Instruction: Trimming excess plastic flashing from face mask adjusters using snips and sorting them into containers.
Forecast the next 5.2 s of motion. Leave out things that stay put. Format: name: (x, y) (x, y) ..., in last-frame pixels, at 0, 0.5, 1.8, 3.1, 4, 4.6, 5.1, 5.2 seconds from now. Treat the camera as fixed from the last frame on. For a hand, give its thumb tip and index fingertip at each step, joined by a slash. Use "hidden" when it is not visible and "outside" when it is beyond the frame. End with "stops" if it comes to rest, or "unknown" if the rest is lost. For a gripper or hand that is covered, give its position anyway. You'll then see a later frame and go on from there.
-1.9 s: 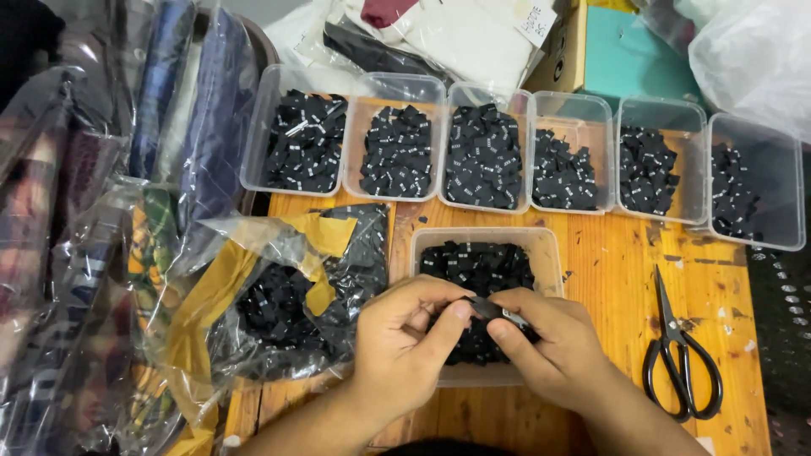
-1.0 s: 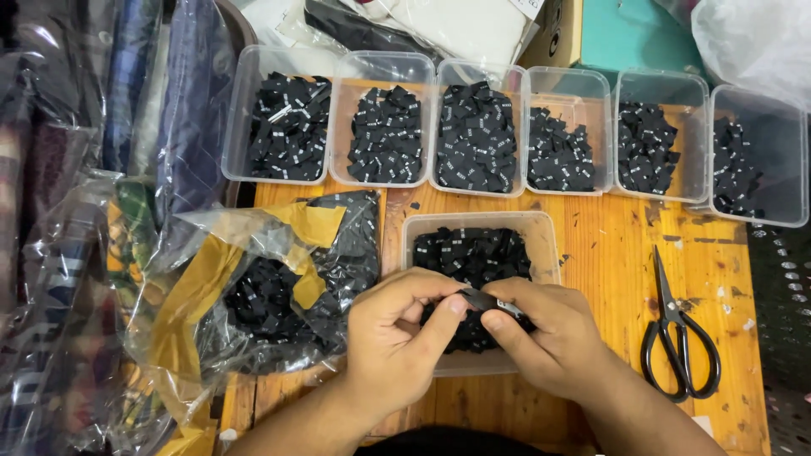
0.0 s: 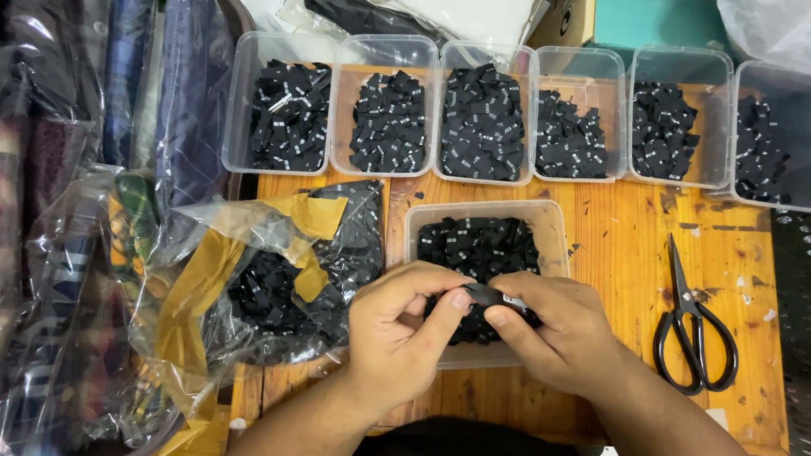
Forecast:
small black thread snips: (506, 301) (506, 302) (507, 301) (509, 302) (533, 252) (529, 255) (526, 262) (527, 264)
single small black piece: (466, 289) (468, 288) (471, 290) (474, 292) (459, 275) (376, 214) (317, 169) hidden
left hand: (462, 291)/(469, 286) (464, 292)/(470, 286) (470, 293)/(475, 290) (475, 296)/(476, 301) (456, 283)/(459, 269) (454, 284)/(476, 269) (306, 178)/(312, 161) (296, 171)/(302, 155)
right hand: (495, 312)/(485, 299) (495, 311)/(485, 300) (494, 312)/(486, 303) (495, 312)/(482, 301) (539, 271)/(514, 260) (538, 277)/(513, 265) (532, 282)/(511, 265) (532, 283)/(512, 268)

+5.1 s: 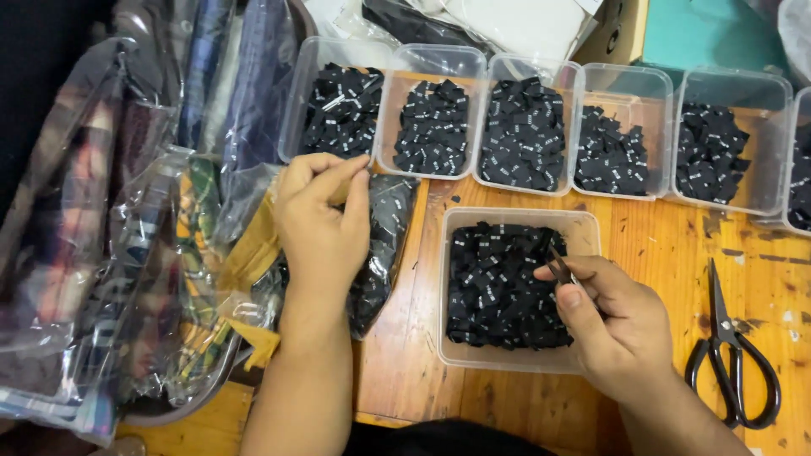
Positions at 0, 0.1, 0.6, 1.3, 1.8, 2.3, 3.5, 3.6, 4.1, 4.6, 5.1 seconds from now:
small black thread snips: (561, 270) (563, 272) (574, 275) (571, 270) (604, 263) hidden (532, 305) (532, 305) (595, 309) (590, 305) (594, 301)
left hand: (357, 172)/(364, 157) (347, 166)/(354, 151) (359, 165)/(355, 140) (457, 257)/(483, 264) (461, 272)/(490, 274) (435, 247)/(465, 254) (499, 323)/(480, 310) (499, 323)/(483, 310) (511, 295)/(517, 263) (507, 290)/(515, 274) (505, 285)/(506, 273)
right hand: (567, 290)/(546, 273) (567, 291)/(546, 276) (578, 292)/(555, 276) (558, 276)/(540, 260) (578, 263)/(567, 245) (541, 289)/(513, 264) (551, 311)/(551, 310) (543, 310)/(537, 300) (533, 301)/(536, 292) (534, 303)/(523, 272) (536, 303)/(526, 271)

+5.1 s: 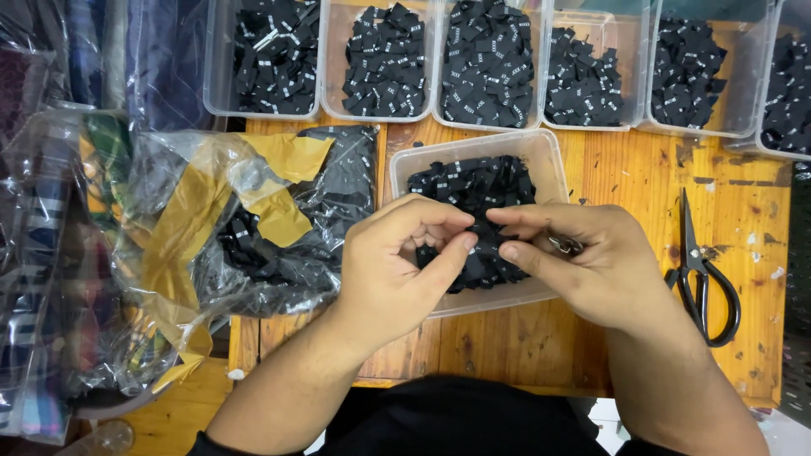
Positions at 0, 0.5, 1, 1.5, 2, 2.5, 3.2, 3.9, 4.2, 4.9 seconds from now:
small black thread snips: (565, 243) (572, 236) (584, 233) (588, 233) (536, 311) (501, 316) (607, 219) (540, 261) (561, 270) (593, 184)
small bunch of black pieces: (487, 232) (486, 233) (488, 231) (490, 232) (451, 219) (447, 221) (490, 230) (443, 240) (421, 233) (441, 231)
left hand: (470, 235)/(470, 222) (472, 239)/(472, 225) (470, 236)/(469, 225) (469, 240)/(469, 229) (443, 219)/(444, 210) (437, 219)/(438, 213) (455, 231)/(463, 219) (461, 241)/(499, 213) (444, 227)/(474, 217) (475, 250)/(486, 219)
right hand: (505, 251)/(494, 217) (506, 242)/(503, 223) (512, 236)/(511, 220) (515, 231)/(518, 216) (505, 247)/(495, 240) (454, 264)/(468, 244) (532, 231)/(528, 226) (478, 255)/(476, 244) (500, 247)/(498, 231) (549, 184)/(560, 154)

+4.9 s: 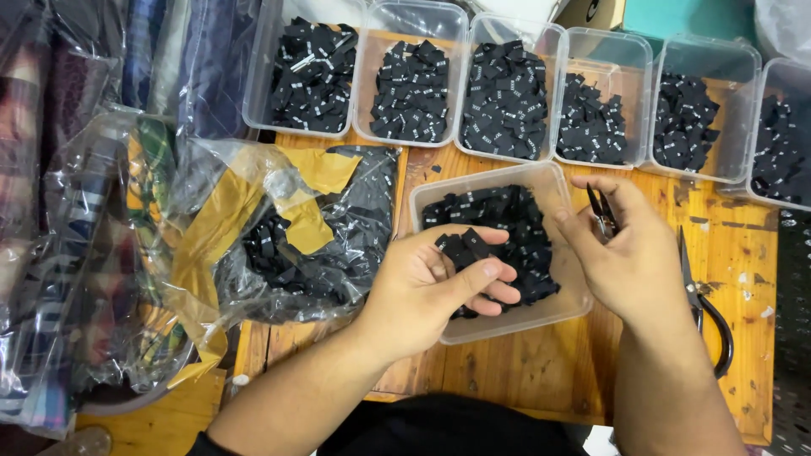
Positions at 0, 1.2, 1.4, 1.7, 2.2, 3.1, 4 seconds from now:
small black thread snips: (603, 215) (615, 261) (590, 254) (597, 262) (580, 270) (587, 271) (547, 256)
square clear tub of black pieces: (499, 252) (481, 261) stops
small bunch of black pieces: (464, 248) (486, 291) (482, 284) (476, 276) (490, 278) (504, 267) (453, 270)
left hand: (497, 267)/(505, 239) (510, 293)/(510, 321) (489, 264)/(520, 293) (461, 240)/(526, 276) (489, 289)/(527, 291) (501, 271)/(502, 282) (477, 261)/(478, 270)
right hand: (563, 212)/(573, 186) (549, 242)/(553, 242) (539, 242)/(535, 227) (540, 247)/(533, 228) (514, 274)/(514, 261) (524, 269)/(517, 259) (568, 261)/(510, 248)

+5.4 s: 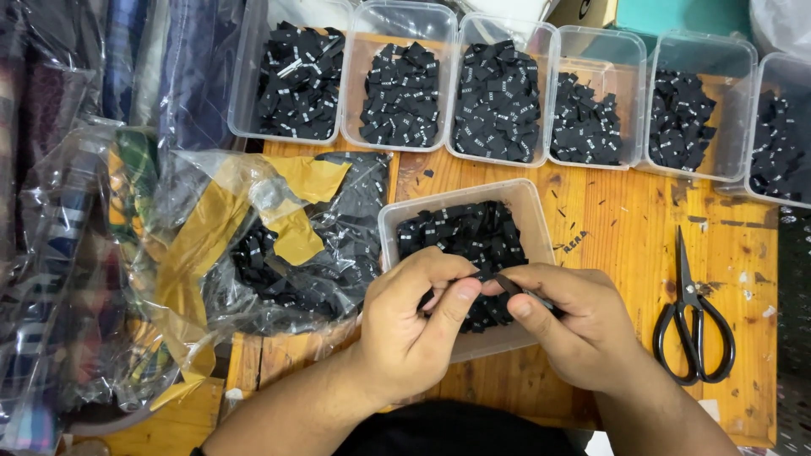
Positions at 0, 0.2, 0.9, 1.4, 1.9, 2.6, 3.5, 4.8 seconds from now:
small black thread snips: (522, 294) (523, 292) (523, 288) (523, 293) (561, 290) (545, 281) (553, 269) (501, 306)
small bunch of black pieces: (466, 281) (466, 280) (468, 290) (469, 293) (471, 311) (480, 291) (451, 301) (451, 310)
left hand: (468, 282)/(476, 287) (468, 282)/(476, 286) (480, 289)/(488, 290) (483, 290)/(490, 293) (505, 309)/(491, 312) (482, 296)/(471, 296) (478, 294)/(479, 311) (480, 302)/(492, 310)
right hand: (513, 303)/(490, 287) (514, 300)/(491, 287) (519, 299)/(492, 285) (515, 300)/(492, 291) (519, 298)/(515, 292) (504, 293)/(497, 276) (538, 288)/(501, 271) (520, 319)/(482, 321)

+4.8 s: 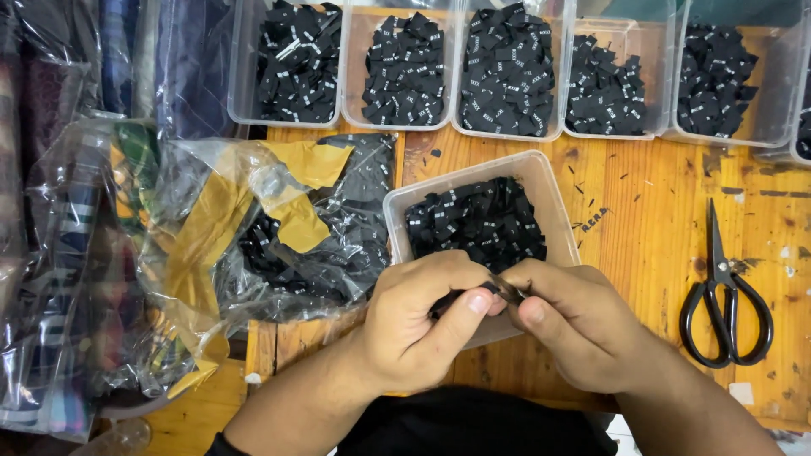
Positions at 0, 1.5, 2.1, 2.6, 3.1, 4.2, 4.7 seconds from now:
small black thread snips: (509, 293) (510, 295) (511, 294) (512, 289) (558, 281) (595, 246) (589, 264)
small bunch of black pieces: (454, 299) (457, 301) (457, 301) (456, 302) (481, 303) (359, 207) hidden
left hand: (483, 290)/(498, 298) (488, 295)/(500, 301) (487, 295)/(497, 297) (487, 296)/(497, 299) (518, 310)/(494, 313) (386, 178)/(399, 179) (331, 156)/(325, 93)
right hand: (529, 307)/(490, 308) (521, 312)/(491, 308) (517, 310)/(498, 311) (523, 303)/(498, 305) (525, 292)/(516, 292) (561, 260)/(531, 223) (547, 274)/(526, 245)

